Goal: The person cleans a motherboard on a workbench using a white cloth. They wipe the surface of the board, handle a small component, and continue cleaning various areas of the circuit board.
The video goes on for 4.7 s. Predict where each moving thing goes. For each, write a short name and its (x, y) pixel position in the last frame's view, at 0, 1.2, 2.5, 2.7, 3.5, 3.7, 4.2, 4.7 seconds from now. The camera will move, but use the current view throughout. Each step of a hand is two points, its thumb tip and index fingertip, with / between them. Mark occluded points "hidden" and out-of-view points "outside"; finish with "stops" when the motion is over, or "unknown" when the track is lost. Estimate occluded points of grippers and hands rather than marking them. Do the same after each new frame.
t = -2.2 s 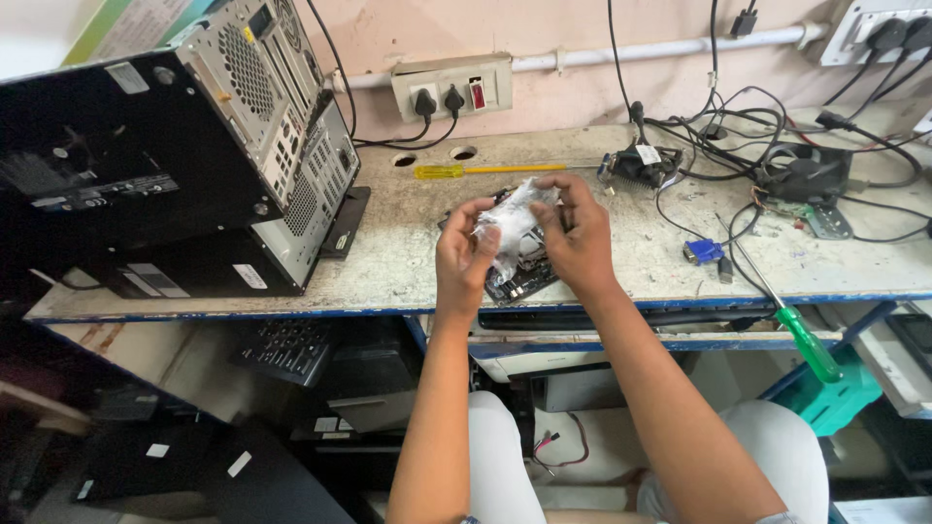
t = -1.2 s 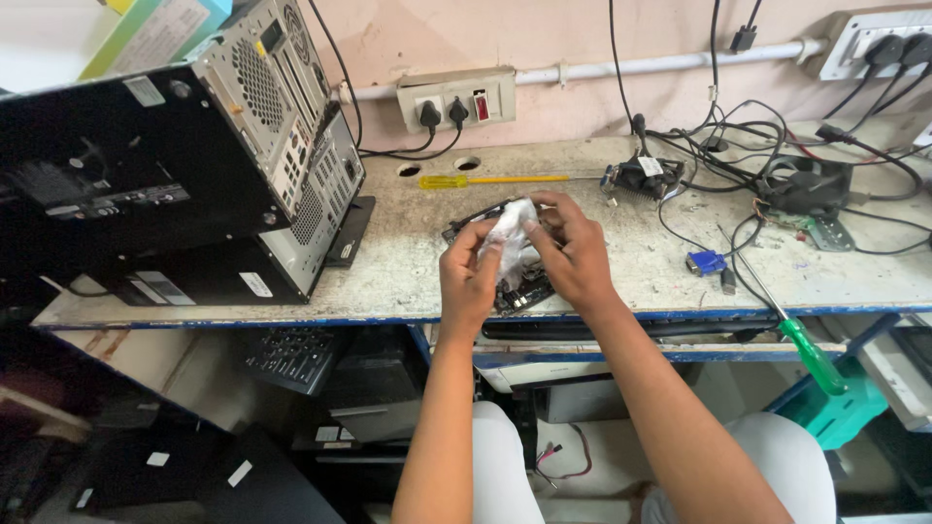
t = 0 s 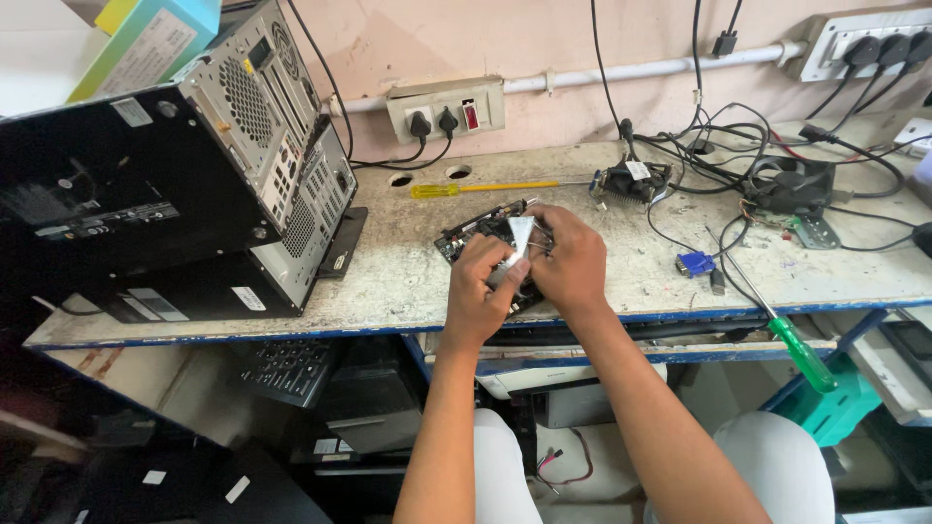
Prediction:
crumpled clear plastic bag: (514, 246) (500, 242) (494, 255) (490, 253) (498, 261) (510, 251) (493, 253) (502, 254)
left hand: (527, 263)/(513, 267) (506, 253)/(501, 251) (490, 251)/(488, 226) (483, 245)/(486, 242) (503, 253)/(487, 279) (520, 271)/(495, 297) (482, 247)/(496, 244) (494, 245)/(496, 250)
right hand: (537, 232)/(529, 212) (531, 231)/(524, 213) (519, 239)/(520, 229) (509, 242)/(511, 233) (517, 247)/(518, 228) (524, 234)/(521, 220) (511, 250)/(509, 228) (525, 244)/(520, 224)

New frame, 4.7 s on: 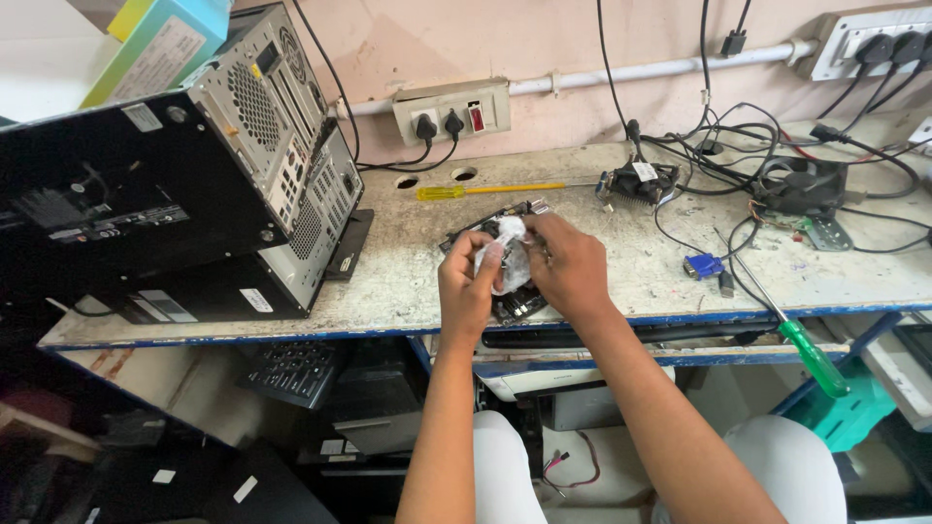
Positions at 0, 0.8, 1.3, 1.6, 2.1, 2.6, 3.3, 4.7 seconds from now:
crumpled clear plastic bag: (507, 253) (544, 246) (525, 232) (523, 216) (504, 247) (496, 236) (499, 222) (510, 229)
left hand: (499, 245)/(501, 249) (514, 254)/(522, 271) (502, 245)/(499, 243) (507, 252)/(498, 252) (486, 240)/(481, 237) (477, 246)/(478, 242) (498, 241)/(490, 232) (484, 234)/(471, 215)
right hand: (530, 243)/(525, 223) (574, 219)/(574, 202) (524, 238)/(535, 230) (508, 254)/(518, 241) (529, 235)/(540, 228) (521, 250)/(508, 238) (533, 260)/(497, 232) (558, 220)/(541, 203)

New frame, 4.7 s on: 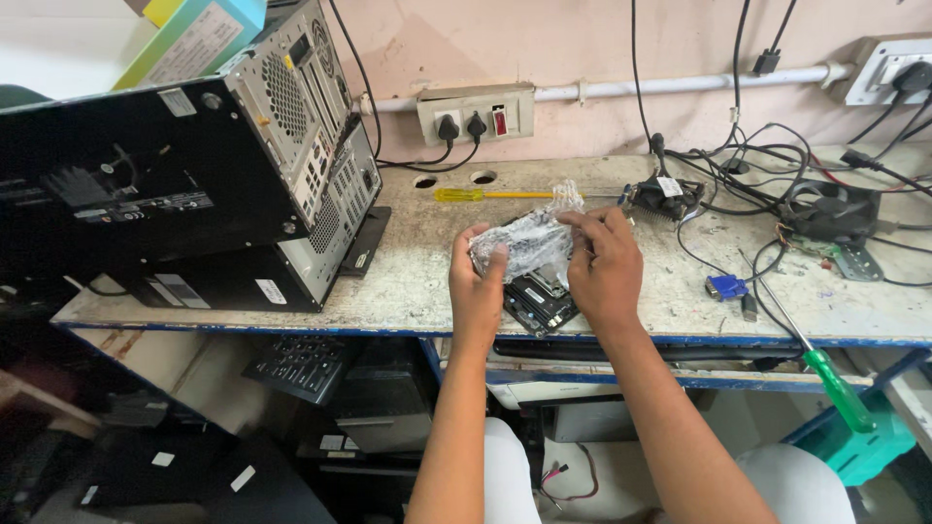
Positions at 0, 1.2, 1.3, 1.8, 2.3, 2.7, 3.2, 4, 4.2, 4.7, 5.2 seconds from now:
crumpled clear plastic bag: (527, 240) (740, 182) stops
square CPU chip: hidden (445, 254) (443, 252) (469, 247) (496, 262) hidden hidden hidden hidden hidden hidden
left hand: (504, 244)/(490, 225) (458, 260)/(442, 226) (460, 253)/(442, 222) (487, 256)/(463, 219) (520, 269)/(495, 221) (599, 296)/(590, 236) (590, 255)/(571, 216) (519, 239)/(507, 229) (515, 237)/(505, 230) (509, 232)/(502, 229) (508, 248)/(501, 245)
right hand: (578, 235)/(563, 217) (798, 174)/(797, 170) (784, 185)/(799, 178) (587, 322)/(596, 296) (541, 484)/(543, 472) (559, 480)/(561, 471) (559, 479)/(562, 468) (645, 287)/(667, 291) (682, 302)/(701, 306) (687, 313)/(708, 312) (682, 242)/(701, 236)

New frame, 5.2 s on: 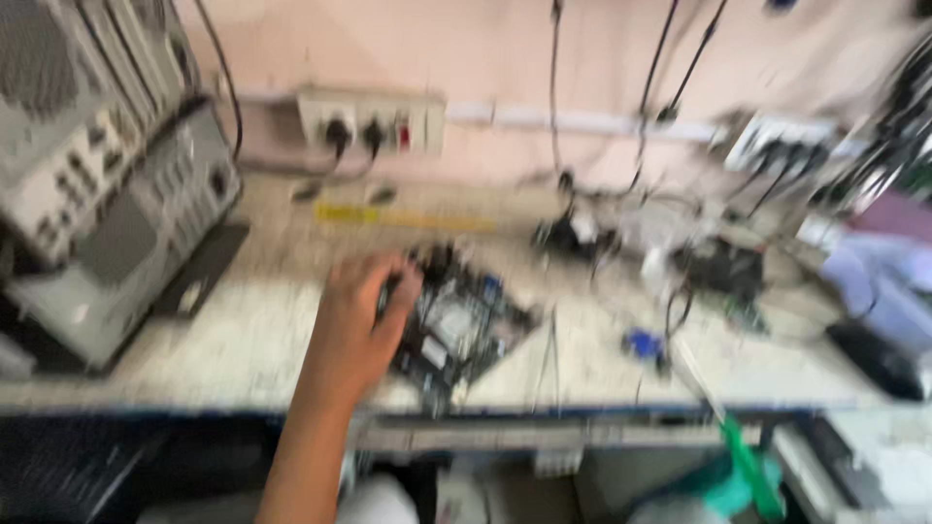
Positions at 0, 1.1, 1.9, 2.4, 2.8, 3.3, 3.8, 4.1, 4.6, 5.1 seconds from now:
left hand: (426, 260)/(416, 251) (455, 266)/(433, 237) (393, 253)/(400, 233) (427, 264)/(417, 237) (450, 289)/(442, 253) (458, 293)/(450, 261) (484, 317)/(466, 255) (487, 320)/(477, 257) (486, 319)/(466, 262) (480, 307)/(457, 251)
right hand: (708, 300)/(743, 295) (533, 284)/(529, 257) (549, 303)/(539, 286) (529, 341)/(526, 297) (549, 314)/(523, 290) (548, 307)/(532, 286) (542, 270)/(532, 256) (522, 280)/(506, 265) (500, 310)/(503, 256) (519, 279)/(520, 227)

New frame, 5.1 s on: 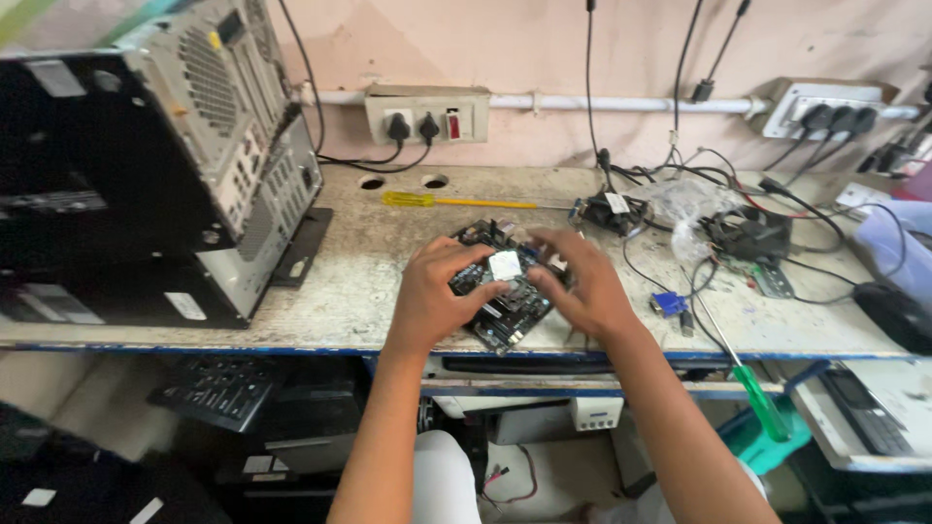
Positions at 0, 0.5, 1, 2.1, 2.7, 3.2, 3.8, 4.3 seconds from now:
square CPU chip: (504, 265) (506, 261) (505, 260) (517, 274) (514, 274) (522, 275) (526, 270) (561, 255)
left hand: (506, 289)/(488, 250) (511, 285)/(489, 248) (508, 282)/(490, 247) (511, 299)/(500, 260) (509, 294)/(507, 253) (508, 290)/(505, 261) (506, 271)/(511, 249) (547, 254)/(554, 248)
right hand: (534, 272)/(534, 235) (622, 207)/(619, 216) (615, 302)/(615, 289) (523, 302)/(525, 247) (527, 302)/(526, 260) (527, 301)/(538, 262) (529, 297)/(544, 262) (558, 282)/(580, 249)

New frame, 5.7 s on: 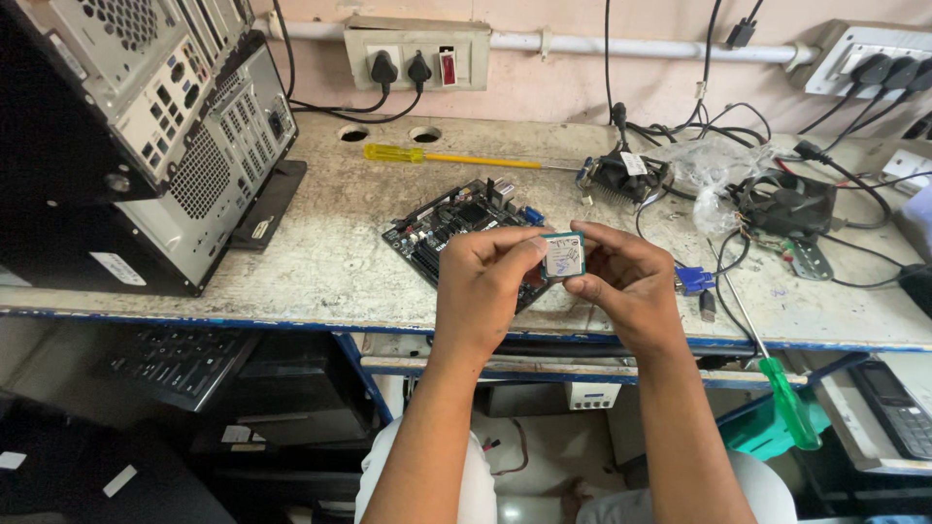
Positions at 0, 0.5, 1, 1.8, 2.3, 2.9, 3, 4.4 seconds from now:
square CPU chip: (562, 255) (560, 255) (556, 254) (549, 262) (536, 273) (536, 272) (537, 275) (558, 246)
left hand: (538, 243)/(553, 234) (534, 242)/(549, 239) (535, 242)/(547, 235) (534, 280)/(537, 243) (521, 289)/(528, 248) (524, 306)/(528, 247) (523, 304)/(526, 248) (507, 395)/(521, 345)
right hand: (569, 284)/(575, 227) (568, 283)/(573, 227) (565, 283)/(570, 228) (560, 289)/(560, 235) (553, 296)/(549, 243) (551, 299)/(547, 248) (553, 300)/(548, 249) (565, 275)/(571, 230)

